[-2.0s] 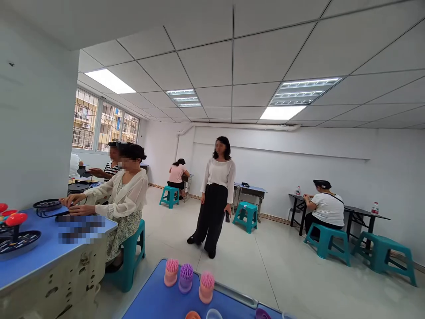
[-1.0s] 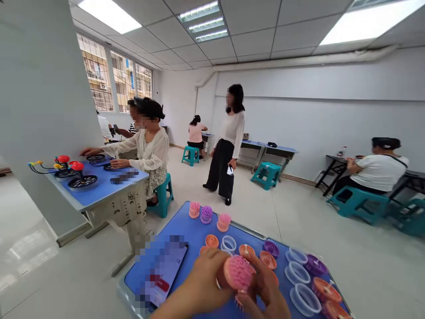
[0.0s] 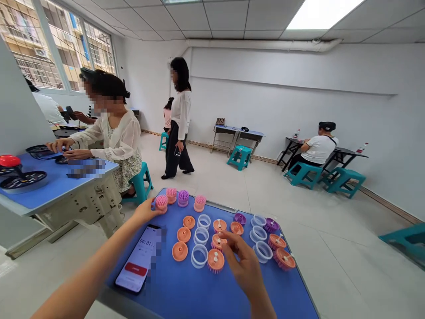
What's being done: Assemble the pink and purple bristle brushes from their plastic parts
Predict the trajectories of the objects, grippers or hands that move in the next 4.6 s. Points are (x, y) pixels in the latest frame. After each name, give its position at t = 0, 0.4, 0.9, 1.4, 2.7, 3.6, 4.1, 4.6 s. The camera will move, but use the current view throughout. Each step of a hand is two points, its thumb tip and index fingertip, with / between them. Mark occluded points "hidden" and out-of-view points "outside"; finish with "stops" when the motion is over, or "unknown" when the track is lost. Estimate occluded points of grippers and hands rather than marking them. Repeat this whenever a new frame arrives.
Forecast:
clear plastic brush body: (199, 256) (199, 256) (199, 256) (199, 256) (205, 262) (209, 268) stops
pink bristle head with peach base: (215, 261) (215, 261) (215, 261) (216, 258) (226, 267) (226, 270) (224, 271) (221, 272)
right hand: (224, 244)/(220, 235) (233, 238)/(229, 234) (230, 272)/(229, 263) (216, 271)/(220, 247) (226, 279)/(226, 253) (223, 285)/(222, 259) (222, 286)/(220, 262) (218, 280)/(216, 260)

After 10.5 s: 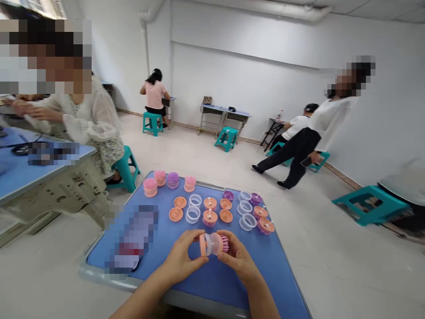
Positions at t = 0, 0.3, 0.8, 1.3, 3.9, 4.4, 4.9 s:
left hand: (205, 257)/(206, 233) (209, 265)/(207, 235) (208, 265)/(207, 235) (205, 256)/(206, 233) unknown

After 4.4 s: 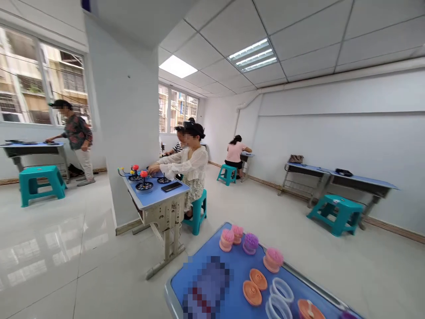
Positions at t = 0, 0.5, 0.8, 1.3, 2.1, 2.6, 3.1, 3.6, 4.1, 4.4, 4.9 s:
clear plastic brush body: hidden outside (272, 303) (248, 246) (241, 251) stops
pink bristle head with peach base: hidden outside outside (251, 240) (242, 245) stops
round peach plastic cap: hidden outside (267, 305) (247, 250) (241, 256) stops
clear plastic brush body: (278, 309) (278, 309) (278, 309) (278, 309) (278, 309) (278, 309) (278, 309) (285, 307) outside (294, 311) (290, 309)
pink bristle head with peach base: (311, 311) (311, 311) (311, 311) (311, 311) (311, 311) (311, 311) (311, 311) outside outside outside outside

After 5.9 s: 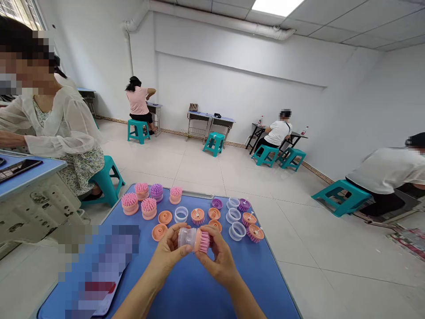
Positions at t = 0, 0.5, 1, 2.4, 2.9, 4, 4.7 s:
clear plastic brush body: (187, 238) (186, 240) (185, 241) (189, 244) (188, 243) (188, 244) (191, 251)
pink bristle head with peach base: (202, 241) (200, 241) (199, 242) (202, 244) (201, 243) (200, 244) (203, 253)
left hand: (191, 244)/(187, 226) (191, 242)/(188, 230) (192, 238)/(189, 245) (196, 253)/(191, 236) (196, 254)/(190, 237) (193, 253)/(189, 237) (196, 268)/(193, 245)
right hand: (197, 252)/(199, 231) (196, 252)/(195, 235) (196, 252)/(194, 234) (210, 232)/(193, 241) (198, 249)/(195, 236) (198, 256)/(195, 231) (201, 246)/(197, 257)

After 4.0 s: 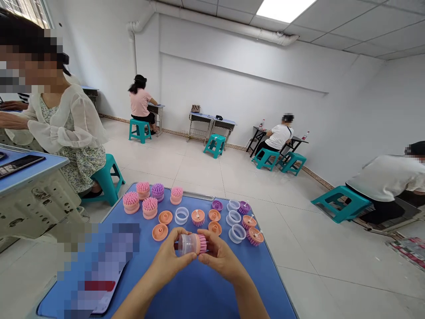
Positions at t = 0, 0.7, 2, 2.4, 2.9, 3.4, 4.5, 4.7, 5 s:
clear plastic brush body: (189, 245) (192, 251) (192, 240) (197, 238) (197, 242) stops
pink bristle head with peach base: (201, 245) (204, 254) (204, 243) (208, 241) (208, 245) (207, 241) stops
round peach plastic cap: (160, 232) (160, 232) (177, 237) (182, 240) (183, 245) (182, 243) (187, 247) stops
left hand: (194, 254)/(189, 237) (196, 269)/(194, 245) (177, 244)/(177, 223) (184, 250)/(182, 225) (189, 261)/(186, 232) (188, 256)/(187, 233) (186, 260)/(193, 234) stops
right hand: (199, 257)/(196, 231) (202, 246)/(197, 258) (203, 243)/(199, 233) (209, 240)/(203, 231) (210, 246)/(204, 234) (211, 249)/(206, 231) stops

